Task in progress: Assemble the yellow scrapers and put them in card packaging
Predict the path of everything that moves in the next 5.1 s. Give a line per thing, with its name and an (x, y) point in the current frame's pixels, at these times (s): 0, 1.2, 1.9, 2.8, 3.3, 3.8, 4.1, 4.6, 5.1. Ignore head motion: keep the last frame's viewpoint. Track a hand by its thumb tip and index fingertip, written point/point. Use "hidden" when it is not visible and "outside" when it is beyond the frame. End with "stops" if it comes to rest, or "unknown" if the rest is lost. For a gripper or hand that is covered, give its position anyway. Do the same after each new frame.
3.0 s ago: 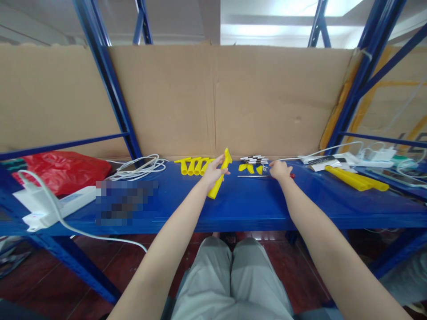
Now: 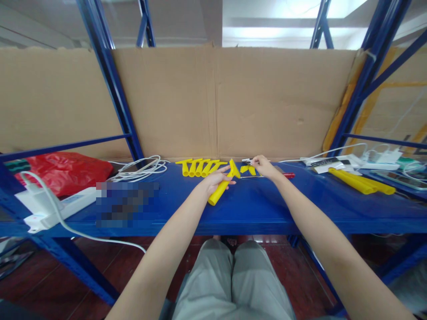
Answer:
red-handled screwdriver: (284, 175) (284, 175) (284, 175) (275, 177) (273, 177) (271, 167) stops
left hand: (231, 179)/(230, 165) (235, 181)/(238, 163) (233, 175)/(233, 158) (227, 174)/(221, 157) (225, 176)/(222, 159) (226, 178)/(224, 161) (227, 178)/(226, 161) stops

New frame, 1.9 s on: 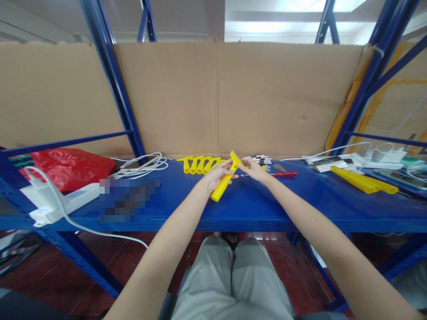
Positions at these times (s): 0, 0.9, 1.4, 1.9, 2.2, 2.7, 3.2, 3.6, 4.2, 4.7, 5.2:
red-handled screwdriver: (276, 175) (275, 175) (274, 175) (272, 165) (272, 165) (271, 165) (270, 166) (271, 165) (269, 165) (267, 168) (265, 162)
left hand: (234, 173)/(234, 155) (228, 172)/(222, 154) (226, 173)/(223, 156) (227, 175)/(225, 158) (228, 175)/(227, 158) (229, 175)/(227, 159) (229, 176)/(228, 159) (229, 176)/(229, 158) (227, 177)/(226, 160) (226, 175)/(223, 160) (225, 175)/(222, 160)

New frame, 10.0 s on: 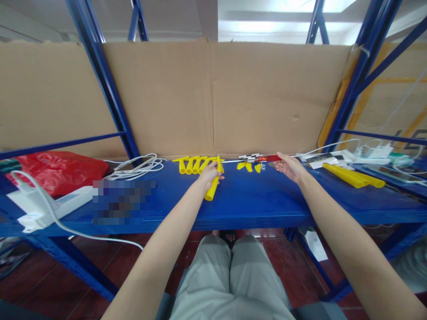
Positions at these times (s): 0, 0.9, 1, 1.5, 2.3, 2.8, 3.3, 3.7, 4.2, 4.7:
right hand: (274, 151)/(276, 158) (274, 151)/(277, 160) (273, 152)/(276, 160) (276, 149)/(273, 156) (272, 155)/(276, 164) (273, 154)/(276, 161) (273, 152)/(277, 162) (275, 153)/(279, 164) (274, 158)/(278, 166) (275, 159)/(272, 164)

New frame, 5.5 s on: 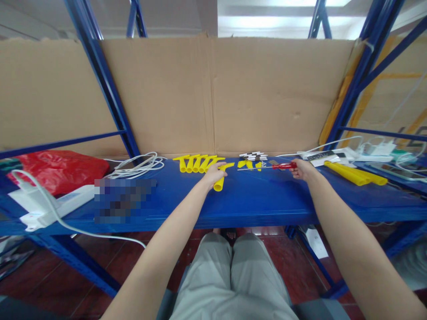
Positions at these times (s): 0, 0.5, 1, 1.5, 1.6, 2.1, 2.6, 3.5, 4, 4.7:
black and white card sleeve: hidden hidden hidden hidden hidden hidden (250, 156) (250, 140) (261, 140) (247, 142)
left hand: (226, 175)/(228, 163) (226, 178)/(228, 168) (225, 178)/(230, 170) (222, 172)/(225, 165) (219, 170)/(222, 163) (219, 170)/(222, 162) (220, 168)/(221, 160) (216, 165)/(218, 156) (228, 173)/(221, 173) (229, 166)/(229, 168)

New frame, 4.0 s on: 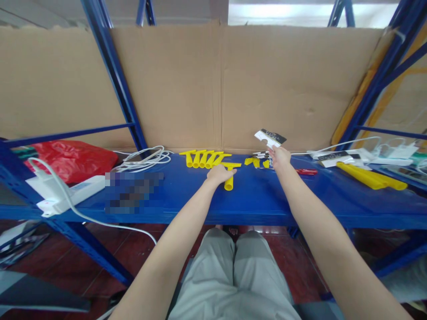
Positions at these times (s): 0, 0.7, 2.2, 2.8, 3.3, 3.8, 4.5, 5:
yellow scraper: (230, 175) (231, 166) (203, 156) (212, 155) (226, 159) (238, 164) (244, 169) (246, 167)
black and white card sleeve: (270, 138) (256, 139) (231, 156) (236, 154) (232, 158) (232, 153) (233, 153) (236, 148)
left hand: (234, 170)/(228, 170) (236, 163)/(236, 165) (215, 153)/(215, 152) (223, 151)/(221, 151) (225, 150)/(223, 151) (219, 151)/(223, 151) (223, 154)/(226, 154) (224, 148)/(229, 150)
right hand: (269, 146)/(273, 145) (263, 144)/(263, 145) (243, 154)/(242, 155) (244, 150)/(244, 152) (240, 154)/(240, 155) (239, 151)/(239, 152) (241, 151)/(241, 152) (245, 147)/(244, 146)

